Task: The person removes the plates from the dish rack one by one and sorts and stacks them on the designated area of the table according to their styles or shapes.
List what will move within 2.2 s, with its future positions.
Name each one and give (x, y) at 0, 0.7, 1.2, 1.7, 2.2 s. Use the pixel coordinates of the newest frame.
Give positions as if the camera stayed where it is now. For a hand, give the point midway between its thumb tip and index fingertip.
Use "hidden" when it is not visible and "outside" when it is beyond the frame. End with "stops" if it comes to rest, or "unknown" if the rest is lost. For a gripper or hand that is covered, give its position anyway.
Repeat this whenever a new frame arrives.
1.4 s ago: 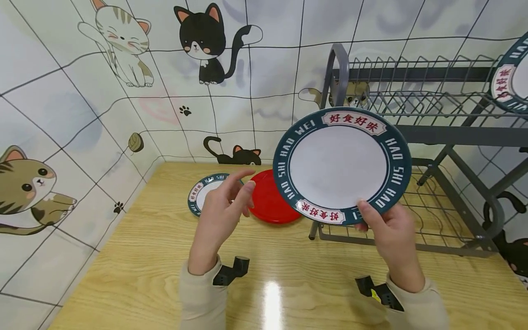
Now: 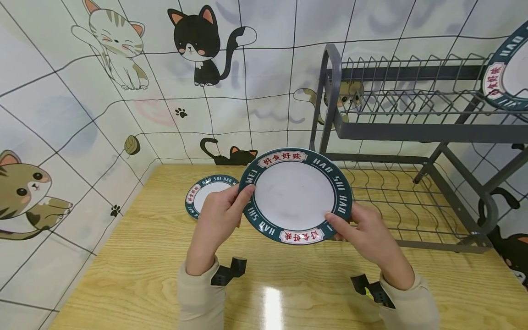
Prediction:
white plate with teal lettered rim: (295, 195) (289, 196) (284, 194) (267, 176) (242, 167)
left hand: (253, 199) (249, 199) (243, 197) (230, 186) (208, 182)
right hand: (329, 214) (325, 216) (328, 215) (352, 201) (383, 189)

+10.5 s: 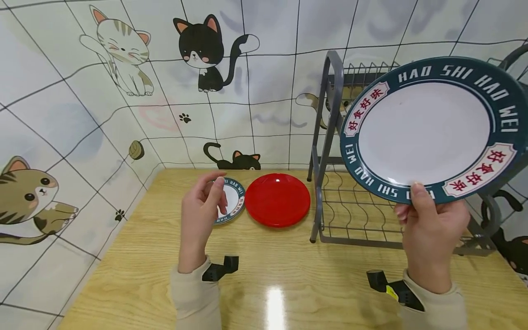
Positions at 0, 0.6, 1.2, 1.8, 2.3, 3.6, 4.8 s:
white plate with teal lettered rim: (429, 131) (372, 146) (320, 165) (305, 167) (291, 166) (245, 162) (218, 176)
left hand: (226, 177) (257, 191) (286, 210) (276, 211) (264, 211) (228, 193) (204, 198)
right hand: (425, 178) (381, 189) (344, 202) (328, 205) (319, 210) (270, 199) (239, 200)

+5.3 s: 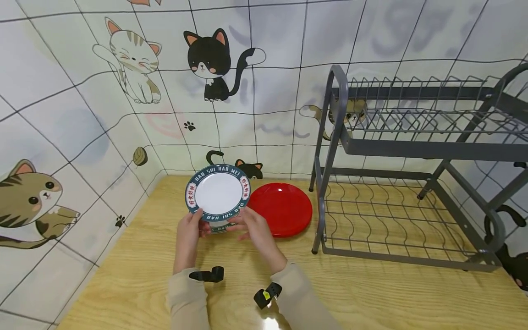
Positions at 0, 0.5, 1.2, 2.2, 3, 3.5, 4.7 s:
white plate with teal lettered rim: (218, 192) (218, 199) (218, 203) (217, 206) (217, 205) (216, 206) hidden
left hand: (205, 213) (207, 220) (208, 222) (208, 225) stops
right hand: (240, 209) (241, 213) (240, 215) (241, 219) stops

